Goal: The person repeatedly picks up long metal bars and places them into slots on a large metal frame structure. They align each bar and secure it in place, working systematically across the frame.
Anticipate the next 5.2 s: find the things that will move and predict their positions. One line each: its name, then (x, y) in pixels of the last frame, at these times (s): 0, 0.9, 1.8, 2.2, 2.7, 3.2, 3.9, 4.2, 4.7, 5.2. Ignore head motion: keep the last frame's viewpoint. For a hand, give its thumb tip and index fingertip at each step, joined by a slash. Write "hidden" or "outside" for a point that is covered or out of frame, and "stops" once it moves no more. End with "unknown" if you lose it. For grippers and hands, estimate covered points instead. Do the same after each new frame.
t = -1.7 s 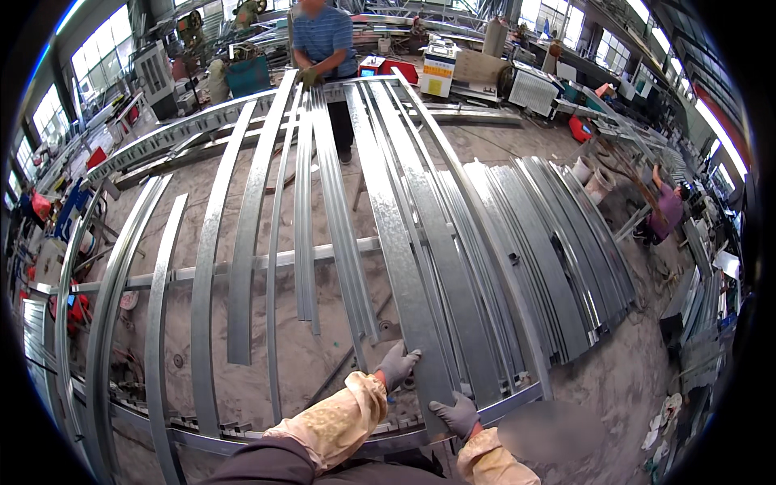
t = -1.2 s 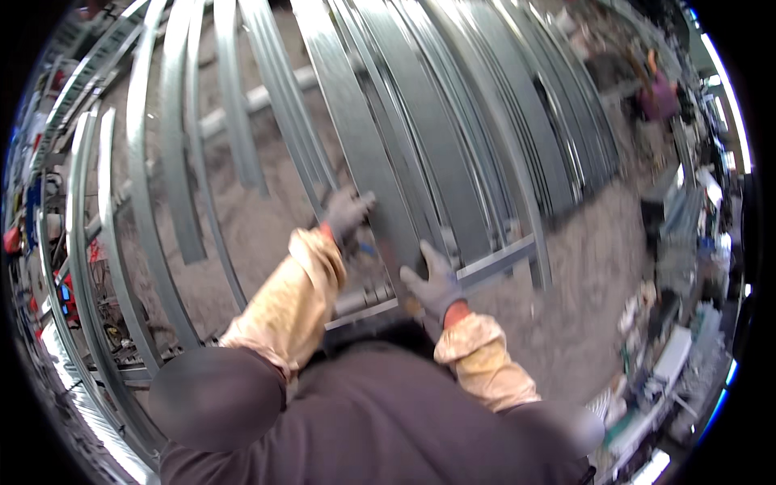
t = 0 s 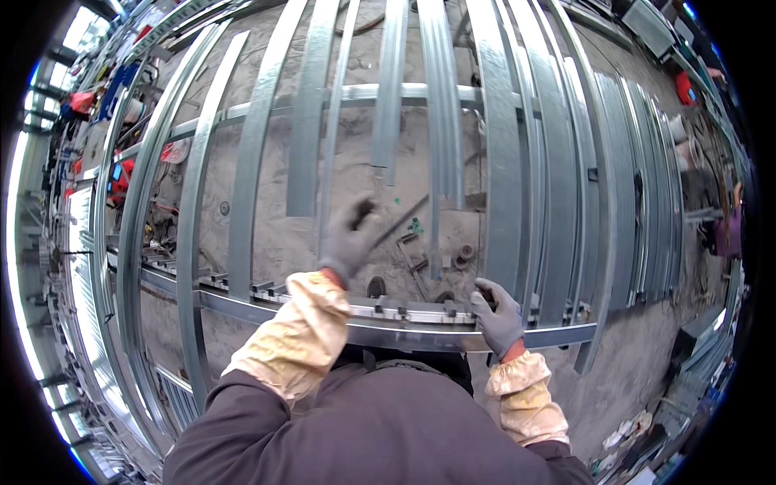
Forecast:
wide galvanized metal bar: (310, 97) (288, 63) (243, 87) (237, 83) (245, 71) (284, 94) (417, 90) (422, 88) (430, 95) (434, 151)
left hand: (375, 217)/(368, 195) (292, 181)/(298, 185) (256, 209)/(255, 196) (246, 207)/(246, 202) (271, 263)/(270, 253) (319, 340)/(311, 326) (409, 297)/(404, 284) (422, 294)/(414, 279) (431, 291)/(419, 276) (383, 309)/(379, 290)
right hand: (473, 296)/(477, 282) (308, 117)/(308, 121) (260, 134)/(268, 121) (250, 121)/(267, 128) (262, 160)/(276, 160) (291, 218)/(303, 213) (401, 180)/(405, 178) (414, 183)/(419, 179) (423, 191)/(427, 184) (426, 192)/(432, 193)

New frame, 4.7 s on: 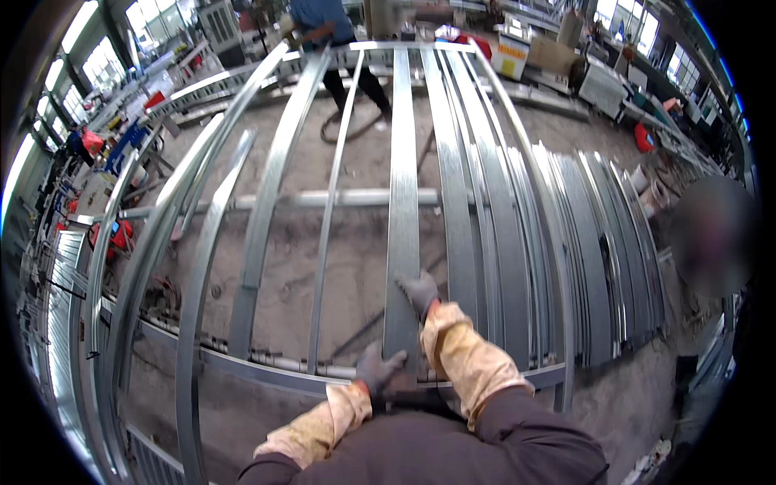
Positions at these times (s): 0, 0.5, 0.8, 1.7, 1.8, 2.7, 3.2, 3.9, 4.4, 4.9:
wide galvanized metal bar: (403, 200) (408, 245) (408, 247) (402, 196) stops
paired medium and narrow metal bars: (264, 194) (264, 194) (264, 194) (267, 195) (264, 191) (276, 187) (286, 191) (283, 196) (283, 197) (298, 231)
left hand: (405, 353)/(396, 344) (365, 369)/(362, 355) (381, 390)/(370, 360) (261, 276)/(254, 267) (259, 271)/(256, 265) (292, 243)/(293, 242) (303, 277)/(307, 274) (298, 304)/(304, 298) (296, 304)/(301, 302) (305, 303)/(306, 307)
right hand: (398, 276)/(401, 272) (401, 278)/(407, 280) (400, 278)/(408, 279) (274, 249)/(284, 254) (271, 253)/(288, 260) (271, 271)/(290, 274) (288, 309)/(307, 310) (283, 333)/(306, 334) (286, 337)/(308, 337) (298, 340)/(324, 327)

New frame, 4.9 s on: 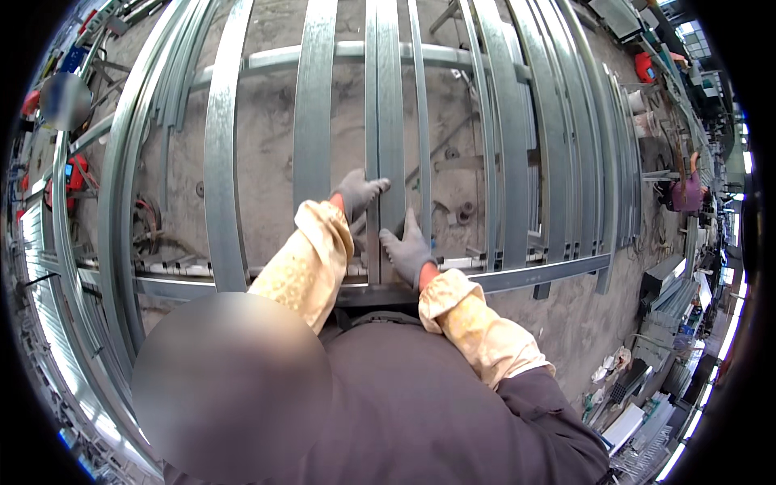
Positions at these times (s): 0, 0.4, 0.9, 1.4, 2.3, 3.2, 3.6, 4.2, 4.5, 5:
paired medium and narrow metal bars: (383, 85) (390, 110) (391, 50) stops
wide galvanized metal bar: (221, 133) (221, 133) (221, 133) (230, 163) (312, 36) (403, 43) (411, 48) (412, 53) (408, 70) (420, 127)
left hand: (389, 181)/(382, 185) (391, 177)/(383, 177) (278, 331)/(237, 312) (290, 389)/(243, 373) (344, 403)/(314, 396) (441, 229)/(416, 228) (456, 184)/(432, 189) (466, 172)/(440, 175) (447, 175)/(423, 176) (448, 172)/(429, 181)
right hand: (385, 232)/(409, 209) (385, 232)/(416, 206) (337, 247)/(353, 209) (232, 251)/(246, 240) (318, 167)/(318, 157) (414, 84)/(409, 81) (428, 58)/(423, 58) (432, 59)/(426, 57) (450, 72)/(450, 62) (497, 182)/(488, 172)

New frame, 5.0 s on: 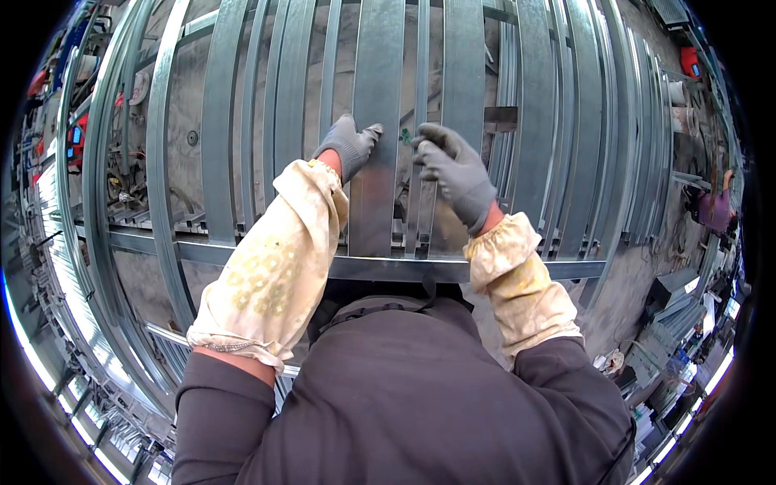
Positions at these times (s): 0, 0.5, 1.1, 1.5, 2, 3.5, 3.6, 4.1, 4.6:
wide galvanized metal bar: (380, 73) (383, 80) outside stops
paired medium and narrow metal bars: (158, 133) (158, 133) (158, 133) (162, 143) (130, 102) (174, 36) (176, 33) (185, 27) (163, 100)
left hand: (379, 126)/(356, 136) (344, 148)/(332, 120) (222, 337)/(182, 319) (202, 343)/(169, 321) (183, 339)/(151, 317) (143, 216)/(149, 207) (146, 211)/(150, 201) (164, 200)/(168, 192) (177, 191)/(184, 196)
right hand: (422, 143)/(420, 129) (379, 203)/(400, 163) (265, 203)/(285, 177) (178, 208)/(187, 214) (124, 156)/(135, 159) (174, 7)/(185, 11) (178, 3)/(190, 6) outside (165, 100)/(185, 86)

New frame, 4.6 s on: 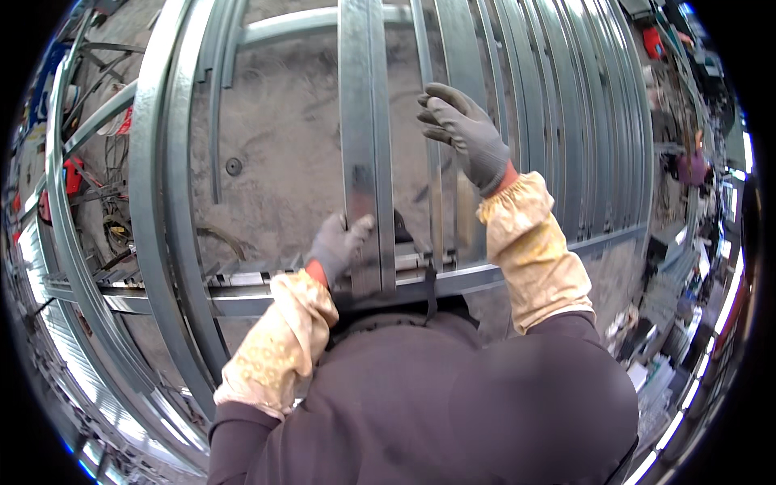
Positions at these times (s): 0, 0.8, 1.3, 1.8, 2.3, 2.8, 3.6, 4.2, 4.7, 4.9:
paired medium and narrow metal bars: (364, 97) (392, 121) (381, 121) (379, 19) stops
wide galvanized metal bar: (178, 145) (178, 145) (178, 145) (178, 145) (178, 145) (188, 145) (171, 139) (159, 152) (138, 128) (154, 97)
left hand: (370, 222)/(369, 228) (400, 203)/(398, 209) (387, 204)/(382, 208) (305, 286)/(285, 265) (233, 378)/(211, 371) (227, 379)/(195, 366) (265, 406)/(227, 384) (263, 410)/(235, 392) (256, 415)/(226, 400) (256, 406)/(219, 390)
right hand: (434, 100)/(428, 89) (423, 303)/(431, 277) (424, 291)/(426, 270) (406, 313)/(397, 305) (375, 306)/(383, 286) (209, 201)/(218, 199) (187, 232)/(211, 223) (183, 250)/(198, 239) (162, 260)/(176, 248) (163, 229)/(170, 224)

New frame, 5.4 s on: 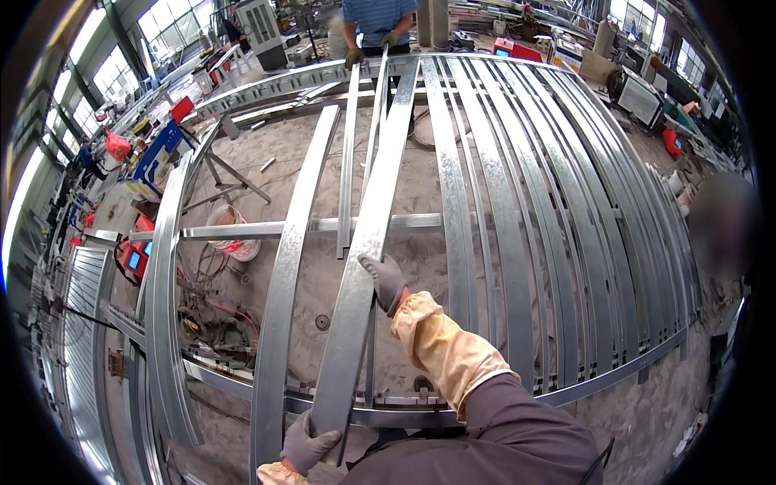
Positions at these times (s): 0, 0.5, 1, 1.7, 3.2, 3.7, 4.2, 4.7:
wide galvanized metal bar: (372, 224) (391, 215) (401, 228) (396, 222) (411, 290) (407, 251) stops
ribbed galvanized metal bar stack: (287, 261) (287, 261) (287, 261) (287, 261) (287, 261) (287, 261) (295, 339) (308, 293)
left hand: (342, 436)/(327, 415) (392, 395)/(377, 383) (413, 389)/(391, 378) (409, 391)/(389, 379) (375, 436)/(379, 428) (304, 452)/(306, 440) (288, 474)/(260, 448) (300, 483)/(269, 460)
right hand: (360, 257)/(357, 256) (387, 229)/(381, 229) (400, 230)/(394, 234) (396, 232)/(391, 235) (403, 300)/(418, 303) (398, 355)/(402, 336) (375, 412)/(380, 404) (282, 376)/(289, 376)

